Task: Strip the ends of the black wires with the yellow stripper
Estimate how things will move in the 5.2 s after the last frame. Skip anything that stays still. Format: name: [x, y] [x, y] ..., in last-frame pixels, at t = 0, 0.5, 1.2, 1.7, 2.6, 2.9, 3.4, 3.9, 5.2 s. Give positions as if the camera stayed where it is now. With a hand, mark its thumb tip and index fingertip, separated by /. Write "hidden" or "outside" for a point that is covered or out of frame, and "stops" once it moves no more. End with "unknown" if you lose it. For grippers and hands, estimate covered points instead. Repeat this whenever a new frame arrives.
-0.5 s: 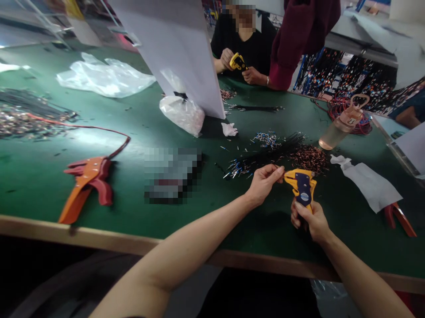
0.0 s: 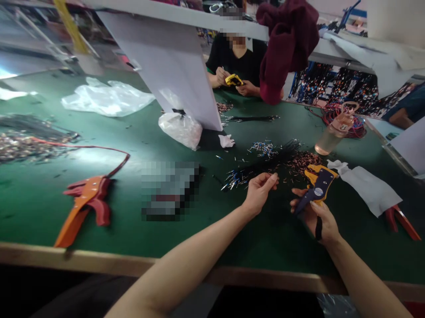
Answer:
yellow and navy wire stripper: [318, 191] [310, 193] [326, 187] [295, 197] [282, 214] stops
thin black wire: [263, 183] [272, 184] [262, 178] [257, 175] [270, 194] [267, 194] [254, 179] [276, 219] [240, 259]
left hand: [280, 174]/[277, 183] [288, 185]/[283, 193] [274, 173]/[271, 182] [269, 170]/[267, 176] [291, 196]/[289, 199] [289, 196]/[288, 199] [271, 171]/[269, 181] [301, 220]/[303, 227] [304, 243]/[302, 242]
right hand: [308, 202]/[300, 193] [300, 206]/[293, 193] [314, 198]/[308, 189] [298, 208]/[297, 193] [299, 199]/[298, 205] [295, 201]/[293, 205] [306, 203]/[300, 207] [308, 201]/[293, 192] [304, 224]/[296, 224]

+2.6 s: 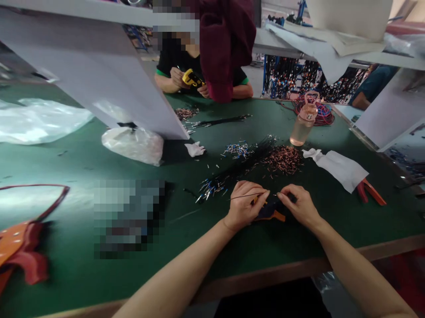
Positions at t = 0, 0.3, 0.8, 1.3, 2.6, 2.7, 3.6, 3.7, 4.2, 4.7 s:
thin black wire: [247, 195] [245, 196] [228, 183] [254, 219] [227, 268] [227, 268] [222, 269] [221, 267] [219, 265] [216, 259]
left hand: [268, 192]/[268, 196] [266, 192]/[267, 195] [244, 171]/[245, 182] [278, 214]/[281, 220] [289, 234]/[288, 233] [290, 234]/[288, 234] [294, 245]/[291, 244] [295, 248]/[291, 245] [293, 246]/[287, 247] [290, 239]/[285, 242]
right hand: [278, 193]/[279, 199] [275, 196]/[274, 200] [284, 195]/[280, 200] [285, 193]/[270, 188] [281, 217]/[275, 218] [281, 217]/[275, 218] [281, 224]/[275, 221] [281, 224]/[277, 222] [281, 223]/[273, 219] [275, 216]/[268, 210]

